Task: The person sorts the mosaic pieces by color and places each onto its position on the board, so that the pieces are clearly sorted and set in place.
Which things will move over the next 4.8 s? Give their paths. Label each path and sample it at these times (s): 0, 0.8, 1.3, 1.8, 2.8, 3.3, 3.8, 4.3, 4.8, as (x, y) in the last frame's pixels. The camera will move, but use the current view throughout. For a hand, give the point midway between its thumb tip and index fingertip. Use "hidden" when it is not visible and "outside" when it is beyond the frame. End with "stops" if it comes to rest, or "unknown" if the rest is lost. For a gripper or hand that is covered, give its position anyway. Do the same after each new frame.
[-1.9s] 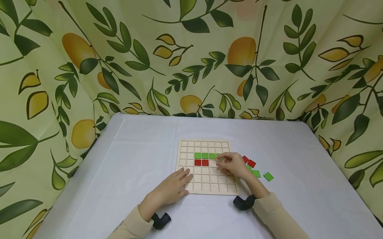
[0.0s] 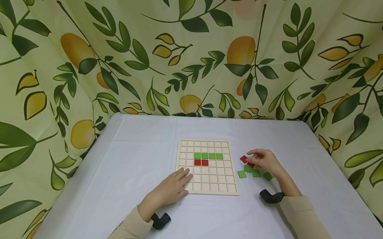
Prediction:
red square tile: (251, 164) (250, 163) (251, 163) (252, 162) (252, 161) (250, 161) (246, 162) (241, 163) (236, 164)
right hand: (250, 158) (255, 163) (256, 165) (256, 164) (257, 164) (255, 164) (251, 165) (246, 166) (241, 167)

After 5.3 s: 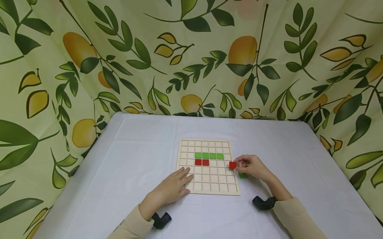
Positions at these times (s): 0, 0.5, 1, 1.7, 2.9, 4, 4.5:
red square tile: (233, 165) (228, 165) (223, 164) (218, 164) (214, 163) stops
right hand: (238, 168) (233, 168) (228, 167) (223, 167) (218, 165) stops

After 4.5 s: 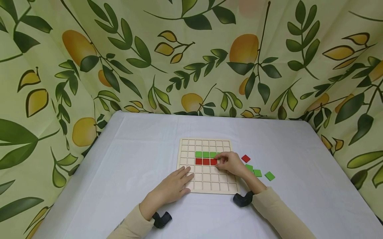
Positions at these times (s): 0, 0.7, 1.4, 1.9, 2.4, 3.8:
right hand: (217, 164) (222, 163) (232, 161) (238, 160) (245, 159) (249, 160)

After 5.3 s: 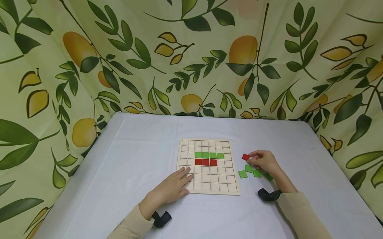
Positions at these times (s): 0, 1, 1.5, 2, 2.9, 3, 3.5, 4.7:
red square tile: (246, 157) (244, 158) (240, 159) (236, 160) (230, 161) (230, 161) (226, 162) (222, 162)
right hand: (251, 160) (249, 160) (246, 161) (242, 163) (236, 164) (235, 164) (231, 165) (227, 165)

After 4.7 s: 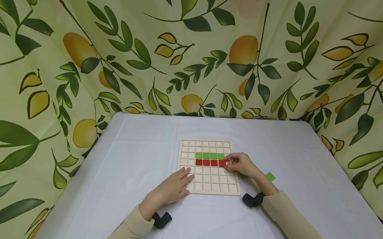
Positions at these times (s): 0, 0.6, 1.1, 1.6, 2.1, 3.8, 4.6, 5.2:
right hand: (227, 166) (227, 165) (227, 165) (227, 165) (230, 166) (245, 174) (247, 178) (248, 178)

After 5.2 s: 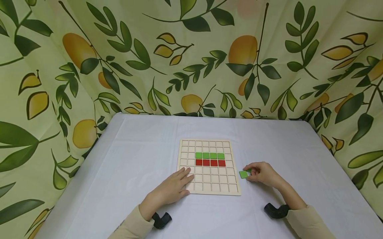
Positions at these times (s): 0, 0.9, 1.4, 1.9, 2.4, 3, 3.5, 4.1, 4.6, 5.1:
green square tile: (244, 175) (243, 172) (240, 171) (236, 170) (231, 170) (224, 171) (219, 171) (214, 171) (208, 171) (205, 171)
right hand: (248, 178) (248, 175) (245, 174) (241, 174) (236, 173) (229, 175) (224, 175) (218, 175) (213, 175) (209, 174)

